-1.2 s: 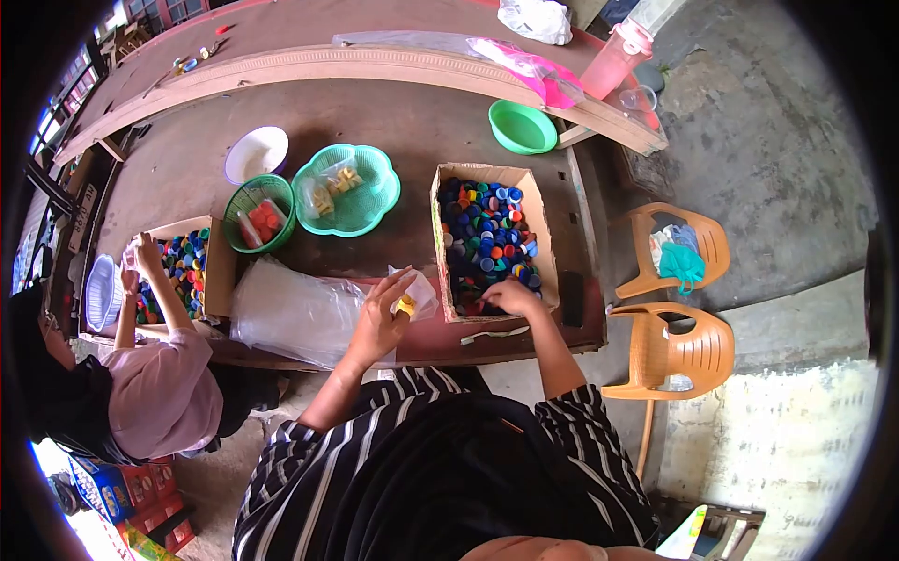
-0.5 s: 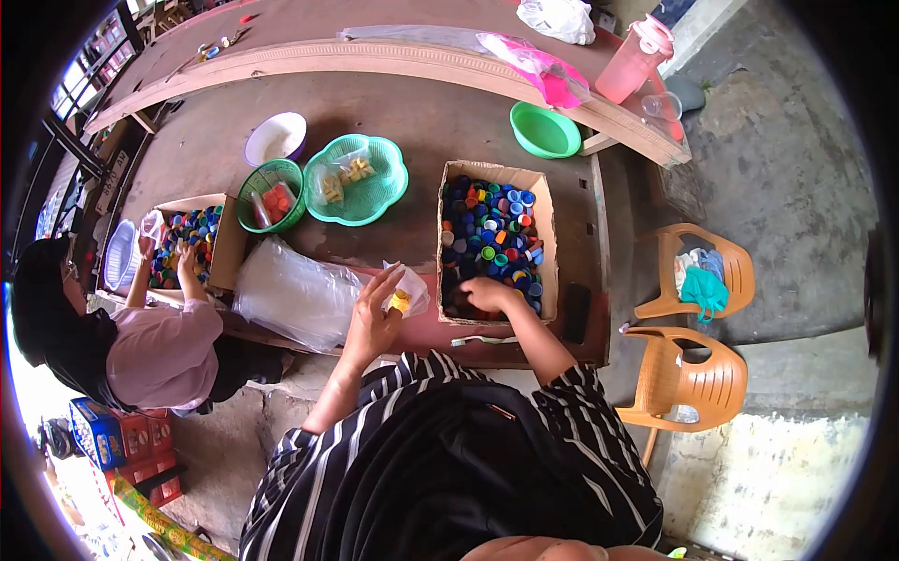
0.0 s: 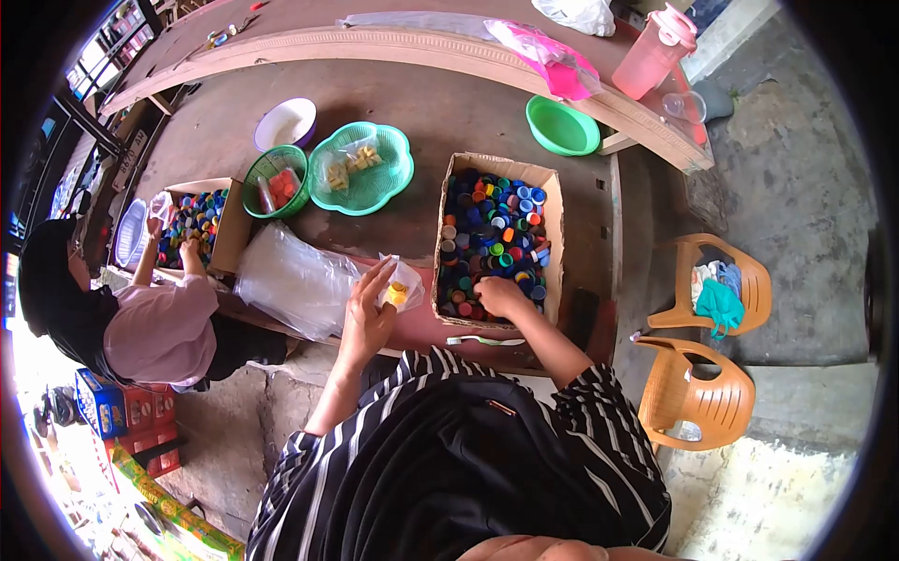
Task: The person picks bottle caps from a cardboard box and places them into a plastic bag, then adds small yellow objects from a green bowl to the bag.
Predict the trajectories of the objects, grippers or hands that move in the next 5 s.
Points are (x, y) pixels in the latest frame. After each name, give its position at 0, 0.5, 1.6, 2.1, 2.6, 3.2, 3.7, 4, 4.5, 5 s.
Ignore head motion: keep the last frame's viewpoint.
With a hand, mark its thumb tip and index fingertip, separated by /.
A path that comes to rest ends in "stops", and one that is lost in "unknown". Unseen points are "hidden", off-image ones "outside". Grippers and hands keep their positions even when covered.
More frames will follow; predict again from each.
small clear plastic bag with yellow caps: (402, 286) (424, 276) (383, 276) (376, 264) (394, 247) (435, 262) (427, 258) (427, 255) (429, 256) (431, 273)
yellow bottle cap: hidden hidden hidden hidden hidden hidden hidden hidden (470, 288) (481, 269)
left hand: (383, 308)/(394, 263) (402, 300)/(415, 251) (344, 299)/(339, 257) (360, 290)/(361, 228) (376, 261)/(387, 212) (418, 274)/(436, 234) (411, 275)/(427, 237) (408, 275)/(425, 236) (416, 275)/(432, 239) (419, 290)/(438, 251)
right hand: (483, 297)/(482, 297) (474, 291)/(481, 287) (467, 296)/(468, 296) (478, 291)/(479, 289) (500, 278)/(494, 270) (492, 259)/(494, 246) (458, 307)/(460, 301) (452, 312)/(453, 301) (468, 301)/(470, 280) (479, 281)/(487, 260)

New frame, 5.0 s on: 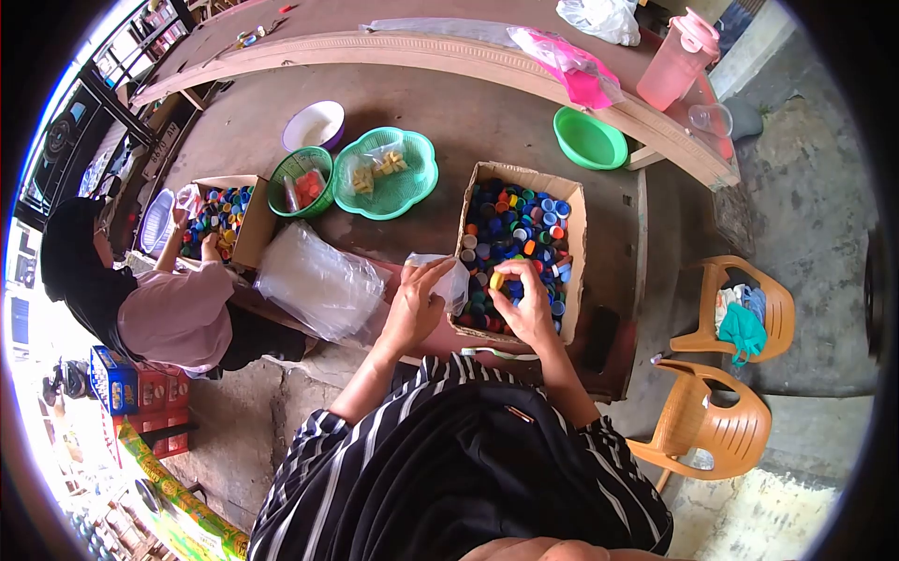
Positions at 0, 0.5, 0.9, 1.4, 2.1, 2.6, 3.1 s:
small clear plastic bag with yellow caps: (444, 280) (425, 282) (433, 277) (443, 276) stops
left hand: (431, 297)/(452, 260) (406, 295)/(424, 254) (416, 294)/(435, 256) (427, 291)/(448, 251) stops
right hand: (493, 292)/(502, 271) (500, 318)/(499, 319) (506, 310)/(509, 312) (473, 282)/(468, 272) (539, 290)/(523, 277) (519, 300)/(521, 291) (527, 298)/(527, 296)

